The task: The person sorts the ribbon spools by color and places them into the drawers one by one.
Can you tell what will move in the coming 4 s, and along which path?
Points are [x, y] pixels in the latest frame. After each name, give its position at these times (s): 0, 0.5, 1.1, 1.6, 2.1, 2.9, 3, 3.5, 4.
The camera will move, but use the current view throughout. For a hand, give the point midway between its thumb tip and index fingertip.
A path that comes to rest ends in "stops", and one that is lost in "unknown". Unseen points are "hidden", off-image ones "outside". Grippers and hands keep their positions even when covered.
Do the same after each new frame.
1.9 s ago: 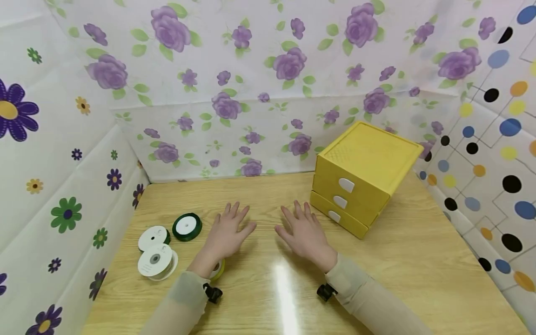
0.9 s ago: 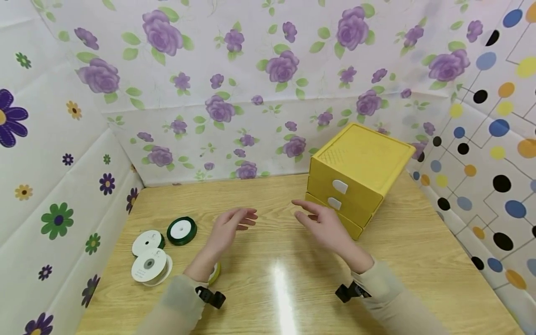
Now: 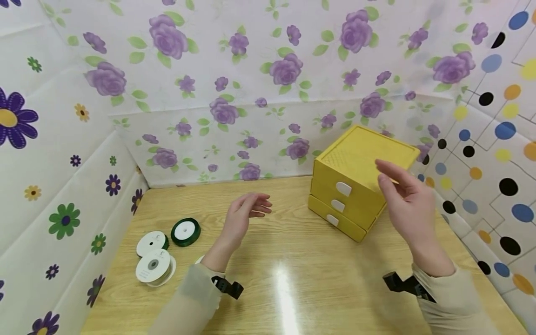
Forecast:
yellow three-drawer cabinet: [359, 181] [359, 181] [359, 181] [358, 181] [359, 181] [348, 184] [347, 184] [336, 185] [319, 184]
yellow top drawer with white handle: [346, 188] [346, 188] [346, 188] [345, 188] [345, 188] [340, 193] [339, 194] [333, 197] [319, 197]
right hand: [371, 169] [397, 166] [393, 175] [388, 173] [388, 174] [382, 174] [380, 174] [369, 173] [351, 169]

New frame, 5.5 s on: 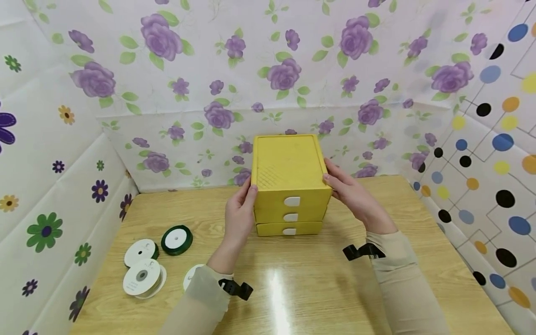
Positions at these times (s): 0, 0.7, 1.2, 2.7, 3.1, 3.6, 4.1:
left hand: [251, 179] [249, 178] [248, 176] [259, 209] [283, 208] [288, 201] [290, 199]

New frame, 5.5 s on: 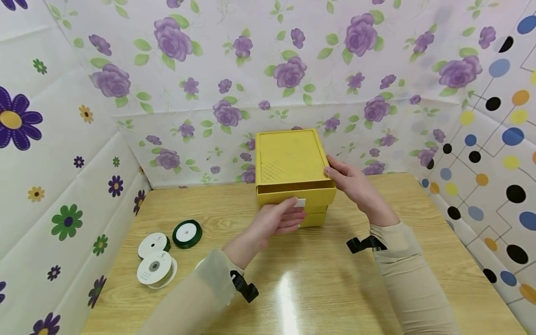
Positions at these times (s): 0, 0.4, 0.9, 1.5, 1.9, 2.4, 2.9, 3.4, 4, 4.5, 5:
yellow top drawer with white handle: [296, 196] [296, 197] [298, 201] [297, 204] [299, 206] [300, 209] stops
left hand: [297, 203] [297, 205] [299, 213] [298, 218] [300, 224] [301, 230] [302, 235] [300, 243] [278, 259] [261, 258] [257, 256]

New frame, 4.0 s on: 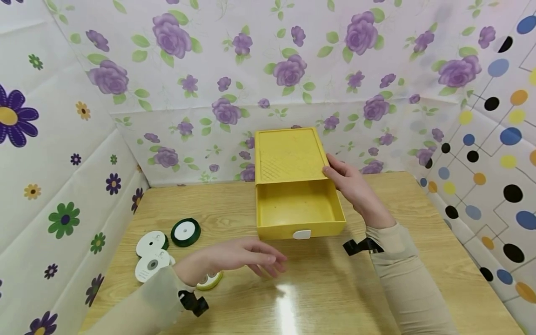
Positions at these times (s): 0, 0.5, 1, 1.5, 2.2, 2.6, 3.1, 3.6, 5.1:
left hand: [277, 258] [260, 257] [256, 255] [242, 260] [224, 264] [215, 268] [208, 269] [208, 270] [212, 263]

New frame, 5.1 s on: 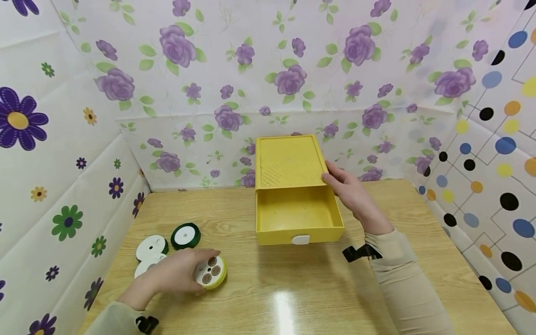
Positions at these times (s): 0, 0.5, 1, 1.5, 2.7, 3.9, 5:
yellow ribbon spool: [210, 272] [215, 259] [226, 243] [239, 220] [289, 205] [295, 212] [295, 213]
left hand: [211, 267] [217, 256] [227, 242] [239, 220] [289, 206] [295, 211] [294, 208]

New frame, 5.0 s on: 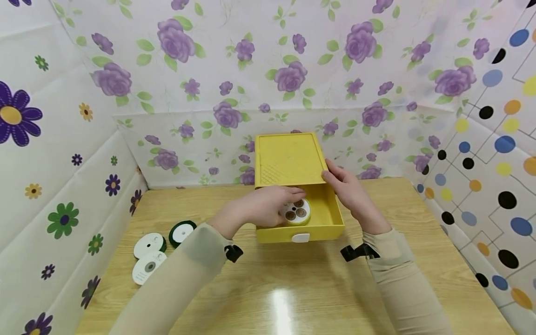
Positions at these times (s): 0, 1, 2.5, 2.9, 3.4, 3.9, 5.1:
yellow top drawer with white handle: [299, 215] [299, 215] [299, 215] [300, 215] [300, 214] [298, 210] [295, 199]
left hand: [294, 206] [284, 220] [301, 242] [300, 238] [299, 236] [298, 230] [295, 206]

